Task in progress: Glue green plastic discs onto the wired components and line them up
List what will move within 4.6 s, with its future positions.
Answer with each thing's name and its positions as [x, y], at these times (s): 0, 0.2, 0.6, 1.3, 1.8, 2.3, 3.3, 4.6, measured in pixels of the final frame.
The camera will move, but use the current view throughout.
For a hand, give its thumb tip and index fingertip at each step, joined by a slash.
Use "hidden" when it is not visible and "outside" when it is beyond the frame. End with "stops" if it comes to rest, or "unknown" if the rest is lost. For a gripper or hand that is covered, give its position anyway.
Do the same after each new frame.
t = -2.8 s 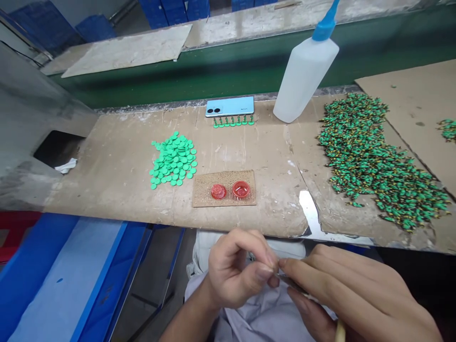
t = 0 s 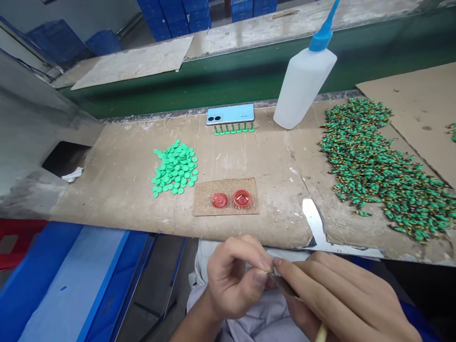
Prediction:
flat metal blade: [284, 285] [282, 282] [287, 271] [282, 270] [282, 270] [282, 269] [288, 273] [318, 239]
wooden glue applicator stick: [322, 332] [317, 327] [325, 314] [312, 312] [309, 311] [307, 307] [323, 312] [342, 263]
left hand: [267, 280]/[269, 274] [265, 276]/[268, 271] [262, 266]/[264, 259] [259, 264]/[264, 257] [261, 262]/[264, 257] [259, 262]/[262, 256] [259, 263]/[260, 257] [253, 242]/[252, 236]
right hand: [295, 279]/[275, 269] [292, 274]/[273, 264] [290, 266]/[275, 260] [286, 264]/[272, 257] [285, 265]/[270, 259] [279, 265]/[266, 258] [287, 268]/[274, 266] [311, 240]/[300, 231]

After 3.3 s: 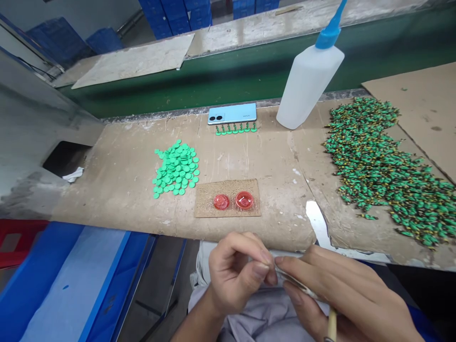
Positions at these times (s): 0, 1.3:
flat metal blade: [294, 281] [324, 245]
wooden glue applicator stick: [332, 324] [350, 271]
left hand: [263, 271]/[265, 264] [257, 248]/[256, 242]
right hand: [292, 275]/[279, 273] [317, 246]/[306, 236]

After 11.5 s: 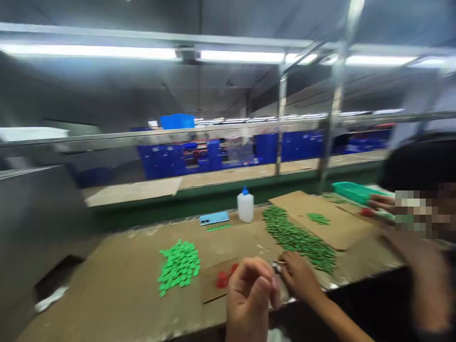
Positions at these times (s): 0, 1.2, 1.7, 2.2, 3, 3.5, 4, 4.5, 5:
flat metal blade: [278, 268] [276, 269] [278, 268] [270, 274] [268, 272] [266, 269] [269, 266] [266, 269] [266, 269]
right hand: [274, 260]/[274, 265] [280, 265]/[277, 261] [282, 267]/[282, 269] [274, 271]/[263, 268] [275, 270]/[264, 267] [273, 267]/[264, 266] [273, 268]/[263, 261] [272, 269]/[262, 265] [270, 268]/[259, 262]

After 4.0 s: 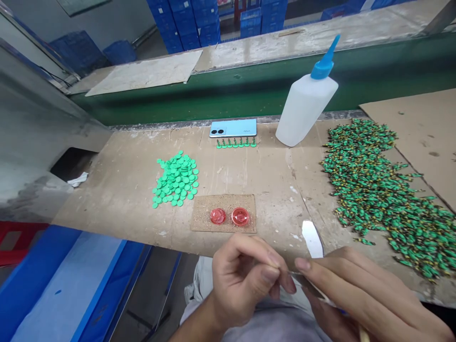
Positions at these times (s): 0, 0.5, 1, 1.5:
flat metal blade: [309, 287] [294, 284] [294, 282] [304, 283]
wooden glue applicator stick: [363, 334] [350, 333] [349, 332] [359, 334]
right hand: [316, 283]/[296, 275] [311, 283]/[290, 279] [306, 276]/[285, 268] [311, 279]/[289, 264]

